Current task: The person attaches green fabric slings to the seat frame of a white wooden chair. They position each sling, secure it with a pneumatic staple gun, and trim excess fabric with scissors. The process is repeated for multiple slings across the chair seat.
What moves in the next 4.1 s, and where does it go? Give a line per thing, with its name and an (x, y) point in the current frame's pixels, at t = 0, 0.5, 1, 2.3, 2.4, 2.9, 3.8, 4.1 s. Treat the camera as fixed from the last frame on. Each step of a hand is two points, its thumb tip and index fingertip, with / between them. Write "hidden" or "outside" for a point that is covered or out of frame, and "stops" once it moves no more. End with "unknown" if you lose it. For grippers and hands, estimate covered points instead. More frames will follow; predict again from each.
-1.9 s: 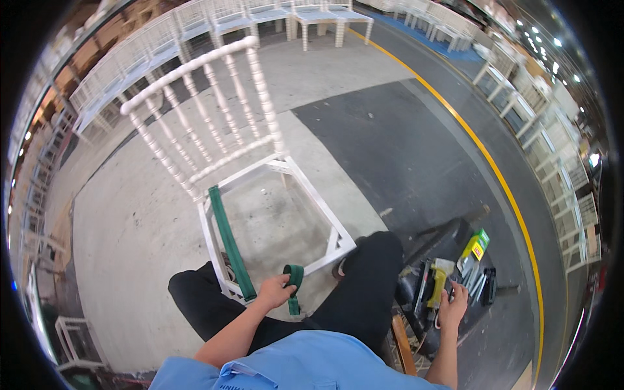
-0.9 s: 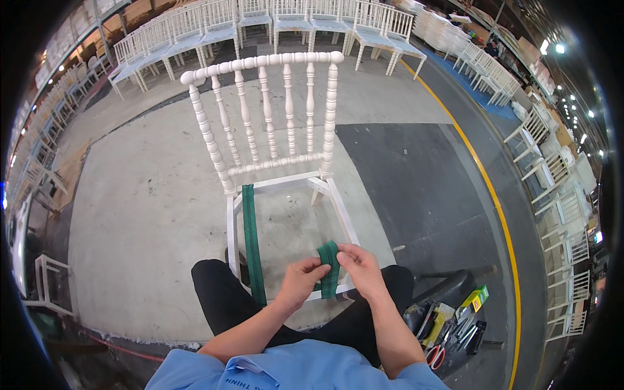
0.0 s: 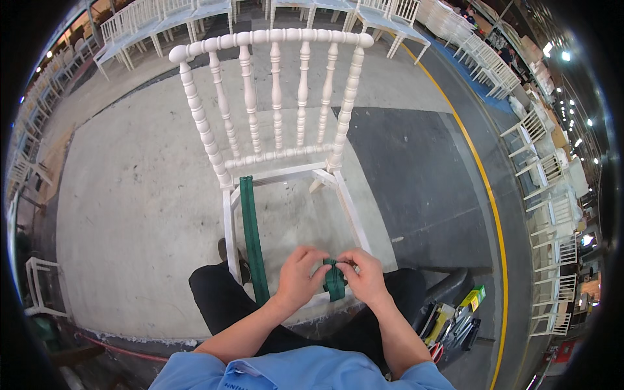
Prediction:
green fabric sling: (334, 279) (334, 248) (329, 231) (330, 235) (330, 233) (324, 236) (337, 230) (336, 226)
yellow pneumatic staple gun: (438, 324) (438, 324) (438, 324) (438, 324) (438, 324) (438, 324) (388, 201) (335, 178)
left hand: (327, 265)/(324, 258) (321, 216)/(318, 215) (309, 168)/(305, 169) (311, 186)/(312, 169) (308, 184)/(310, 168) (301, 183)/(306, 167) (311, 186)/(316, 169) (313, 187)/(317, 169)
right hand: (340, 265)/(341, 259) (336, 259)/(337, 237) (325, 202)/(330, 183) (317, 184)/(318, 170) (337, 190)/(337, 179) (433, 330)/(439, 332) (385, 192)/(385, 190) (326, 166)/(330, 171)

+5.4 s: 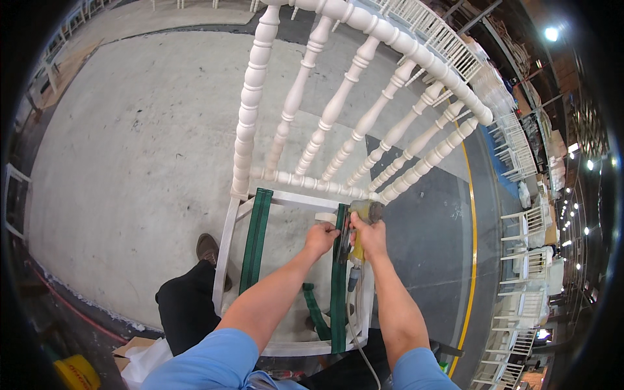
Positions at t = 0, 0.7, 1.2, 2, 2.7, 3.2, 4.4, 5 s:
green fabric sling: (338, 278) (340, 277) (339, 278) (315, 278) (319, 265) (326, 263) (317, 239) (295, 243)
yellow pneumatic staple gun: (359, 230) (359, 232) (365, 233) (410, 387) (402, 389) stops
left hand: (338, 231)/(336, 231) (339, 232)/(335, 232) (342, 239)/(339, 241) (306, 332)/(307, 336) (310, 310)/(315, 314) (317, 338)/(305, 332) (325, 319)/(303, 307) (305, 295)/(303, 302)
right hand: (352, 211)/(351, 218) (352, 213)/(350, 220) (356, 215)/(356, 220) (418, 370)/(410, 371) (401, 352)/(397, 347) (318, 317)/(315, 317) (317, 297)/(309, 290) (310, 290)/(302, 283)

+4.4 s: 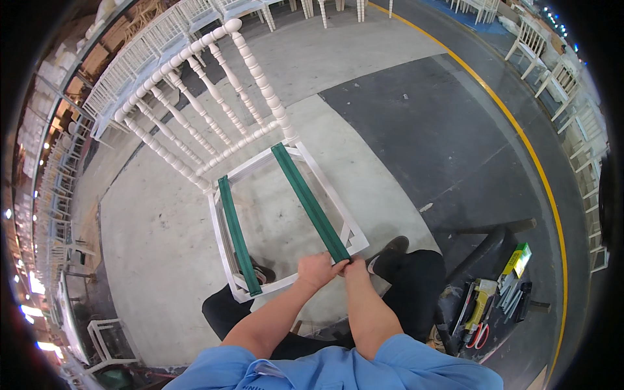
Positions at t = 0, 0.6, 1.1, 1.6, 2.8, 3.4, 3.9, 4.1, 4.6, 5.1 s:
green fabric sling: (310, 203) (302, 217) (296, 225) (307, 214) (322, 199) (326, 196) (328, 195) (327, 195) (314, 199) (314, 205)
yellow pneumatic staple gun: (479, 302) (479, 302) (479, 302) (479, 302) (400, 281) (347, 265) (338, 271) (336, 272) (364, 276) (351, 282)
left hand: (348, 264)/(327, 264) (320, 252)/(328, 260) (340, 259)/(346, 260) (332, 245)/(338, 247) (348, 233)/(349, 234) (354, 230)/(356, 231) (354, 230)/(356, 232) (354, 235)/(357, 237) (354, 296)/(354, 274) (359, 290)/(360, 282)
right hand: (355, 249)/(344, 247) (349, 246)/(339, 245) (344, 241)/(335, 240) (342, 254)/(333, 260) (401, 279)/(405, 268) (348, 265)/(355, 264) (343, 270)/(351, 268) (343, 270)/(350, 267) (379, 267)/(381, 265) (367, 271)/(370, 267)

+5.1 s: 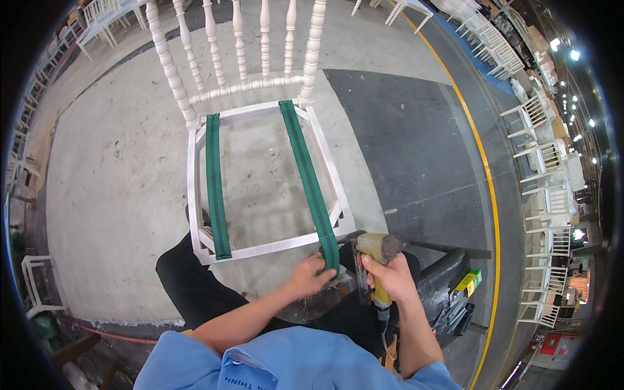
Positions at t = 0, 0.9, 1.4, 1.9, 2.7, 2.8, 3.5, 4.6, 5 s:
yellow pneumatic staple gun: (376, 265) (349, 247) (349, 251) (449, 307) (438, 313) stops
red and white scissors: (429, 340) (429, 340) (429, 340) (429, 340) (428, 336) (428, 341) (364, 243) (347, 251) (437, 325)
left hand: (334, 273)/(334, 266) (319, 205)/(327, 210) (318, 206)/(326, 214) (318, 236)/(317, 233) (313, 240)/(312, 238) (312, 240)/(312, 242) (313, 220)/(315, 226) (300, 213)/(306, 218) (281, 228)/(274, 226)
right hand: (362, 257)/(361, 254) (335, 243)/(338, 245) (336, 247)/(340, 248) (450, 289)/(444, 291) (420, 342)/(433, 332) (421, 345)/(431, 335) (363, 251)/(361, 233) (337, 250)/(336, 236) (422, 316)/(437, 310)

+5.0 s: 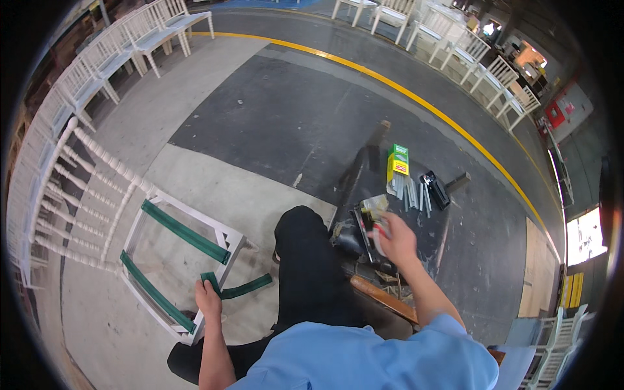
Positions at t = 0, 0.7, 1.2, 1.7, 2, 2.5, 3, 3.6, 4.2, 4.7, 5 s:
green fabric sling: (230, 292) (238, 278) (199, 290) (202, 305) (196, 305) (189, 291) (187, 266) (189, 267) (194, 264) stops
yellow pneumatic staple gun: (372, 216) (372, 216) (372, 216) (372, 216) (372, 216) (372, 216) (372, 216) (372, 216) (372, 216) (372, 216) (289, 165)
red and white scissors: (376, 234) (386, 260) (386, 260) hidden hidden hidden hidden hidden hidden hidden hidden
left hand: (206, 279)/(205, 282) (232, 276)/(235, 276) (173, 291)/(175, 286) (186, 302)/(189, 299) (181, 299)/(185, 299) (166, 279)/(163, 277) (149, 254)/(146, 251) (162, 249)/(146, 242) stops
right hand: (371, 234)/(382, 216) (283, 233)/(280, 225) (239, 310)/(237, 305) (193, 295)/(191, 293) (185, 294)/(179, 290) (170, 269)/(167, 267) (150, 241)/(150, 238) (156, 230)/(156, 224) (370, 217)/(383, 211) (377, 206)/(386, 205) (289, 165)/(289, 153)

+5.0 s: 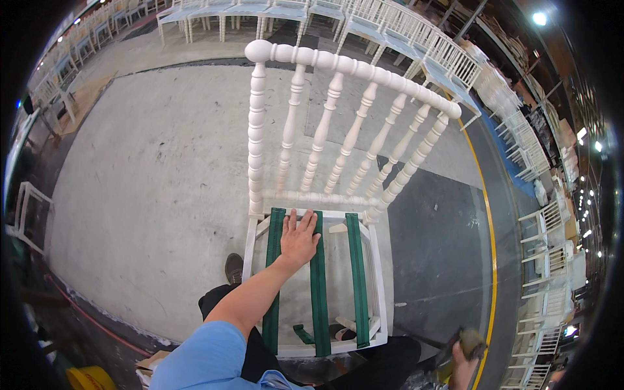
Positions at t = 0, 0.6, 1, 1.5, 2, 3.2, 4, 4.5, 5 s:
yellow pneumatic staple gun: (464, 355) (336, 235) (333, 233) (331, 232) (325, 231) (415, 280) outside outside outside
left hand: (317, 237)/(314, 215) (320, 237)/(316, 213) (317, 237)/(316, 214) (316, 240)/(312, 238) (315, 240)/(312, 239) (325, 244)/(327, 245) (314, 332)/(323, 338) (315, 331)/(321, 334) (329, 337)/(336, 341)
right hand: (456, 345)/(461, 338) (326, 223)/(328, 225) (324, 220)/(325, 226) (321, 218)/(323, 224) (317, 220)/(318, 225) (407, 273)/(407, 268) (428, 383)/(420, 385) (444, 372)/(447, 366) (325, 330)/(320, 333)

